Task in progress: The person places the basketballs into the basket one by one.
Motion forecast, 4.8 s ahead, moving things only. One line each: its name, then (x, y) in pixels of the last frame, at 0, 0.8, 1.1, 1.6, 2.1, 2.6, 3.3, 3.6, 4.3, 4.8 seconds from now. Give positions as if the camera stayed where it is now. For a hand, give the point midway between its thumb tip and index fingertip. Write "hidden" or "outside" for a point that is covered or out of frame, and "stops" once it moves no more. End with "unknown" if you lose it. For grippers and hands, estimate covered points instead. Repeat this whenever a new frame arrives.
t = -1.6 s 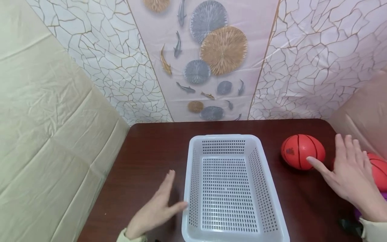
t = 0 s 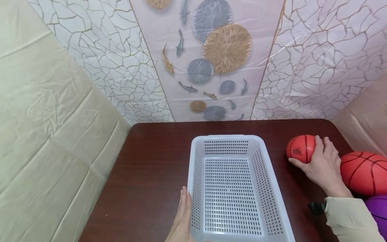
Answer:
red mini basketball: (305, 151) (308, 151) (308, 152) (310, 148) (306, 140) (303, 139) (297, 138) (296, 137) (287, 138) (283, 140)
right hand: (307, 147) (310, 150) (311, 149) (315, 144) (311, 137) (309, 136) (303, 136) (300, 135) (291, 137) (288, 139)

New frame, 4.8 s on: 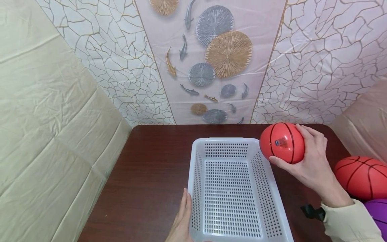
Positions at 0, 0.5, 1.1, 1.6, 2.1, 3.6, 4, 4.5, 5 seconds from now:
red mini basketball: (282, 143) (278, 145) (272, 145) (269, 146) (266, 149) (257, 155) (256, 157) (255, 159) (254, 160)
right hand: (286, 142) (282, 143) (277, 144) (274, 146) (271, 148) (260, 155) (258, 157) (256, 158) (255, 159)

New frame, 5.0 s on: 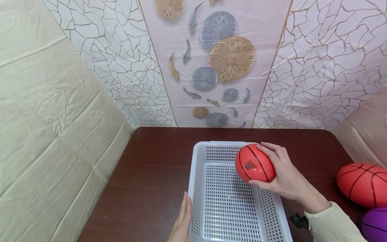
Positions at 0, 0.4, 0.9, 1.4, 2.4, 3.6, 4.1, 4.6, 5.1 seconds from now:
red mini basketball: (255, 165) (254, 165) (253, 168) (246, 178) (230, 186) stops
right hand: (256, 164) (255, 165) (252, 167) (250, 169) (317, 147) (363, 167) (361, 169) (361, 173) (359, 174)

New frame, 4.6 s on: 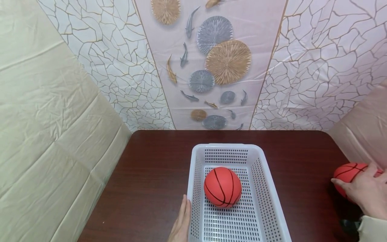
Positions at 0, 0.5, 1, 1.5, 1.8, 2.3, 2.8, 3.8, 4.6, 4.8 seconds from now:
red mini basketball: (359, 182) (359, 182) (359, 182) (358, 180) (355, 178) (351, 173) (344, 167) (329, 158) (309, 150) (306, 148)
right hand: (357, 173) (355, 174) (355, 173) (357, 170) (354, 167) (350, 162) (345, 157) (333, 147) (314, 142) (311, 141)

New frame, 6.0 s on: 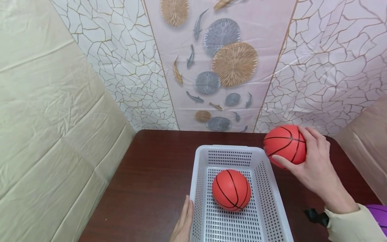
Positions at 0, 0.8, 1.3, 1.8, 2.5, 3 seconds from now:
red mini basketball: (285, 146) (273, 144) (266, 145) (255, 147) (248, 148) (244, 149)
right hand: (290, 143) (277, 142) (270, 142) (257, 143) (250, 146) (245, 147)

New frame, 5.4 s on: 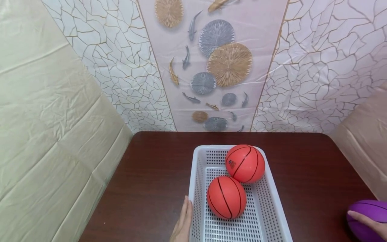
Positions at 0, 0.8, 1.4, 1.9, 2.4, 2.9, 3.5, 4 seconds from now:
purple mini basketball: hidden hidden hidden (359, 200) (347, 191) (327, 188) (302, 191) (288, 197)

